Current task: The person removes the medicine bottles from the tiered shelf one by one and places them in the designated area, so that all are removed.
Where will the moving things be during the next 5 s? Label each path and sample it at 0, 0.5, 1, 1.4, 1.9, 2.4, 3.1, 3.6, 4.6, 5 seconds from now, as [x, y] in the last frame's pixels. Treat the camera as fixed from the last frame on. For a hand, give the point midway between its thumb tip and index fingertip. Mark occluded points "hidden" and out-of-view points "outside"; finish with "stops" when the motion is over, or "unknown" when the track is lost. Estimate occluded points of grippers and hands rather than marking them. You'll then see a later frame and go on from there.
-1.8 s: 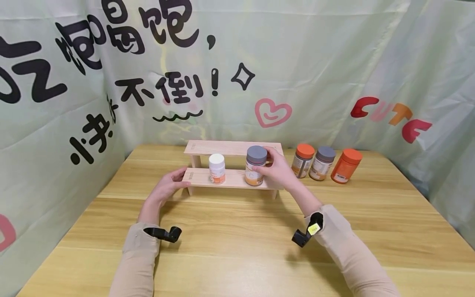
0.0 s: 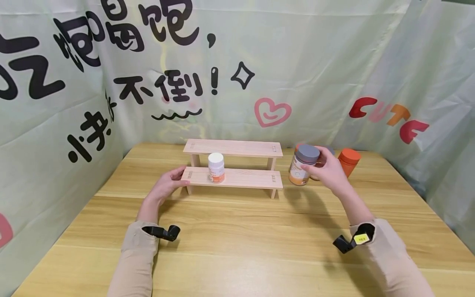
large gray-capped medicine bottle: [304, 165] [314, 170] [310, 176] stops
right hand: [310, 156] [322, 162] [319, 168] [318, 171] [317, 173] [317, 172] [321, 158] [306, 148] [238, 155] [225, 159]

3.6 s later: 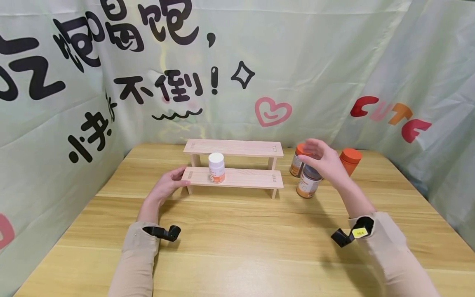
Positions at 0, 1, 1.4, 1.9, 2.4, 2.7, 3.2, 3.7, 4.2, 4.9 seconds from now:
small white medicine bottle: [217, 167] [217, 167] [217, 167] [217, 167] [218, 168] [221, 168] [236, 168] [258, 166] [285, 163] [321, 154]
right hand: [307, 148] [238, 155] [225, 159] [220, 163] [220, 165] [224, 166] [240, 164] [263, 162] [290, 158] [328, 147]

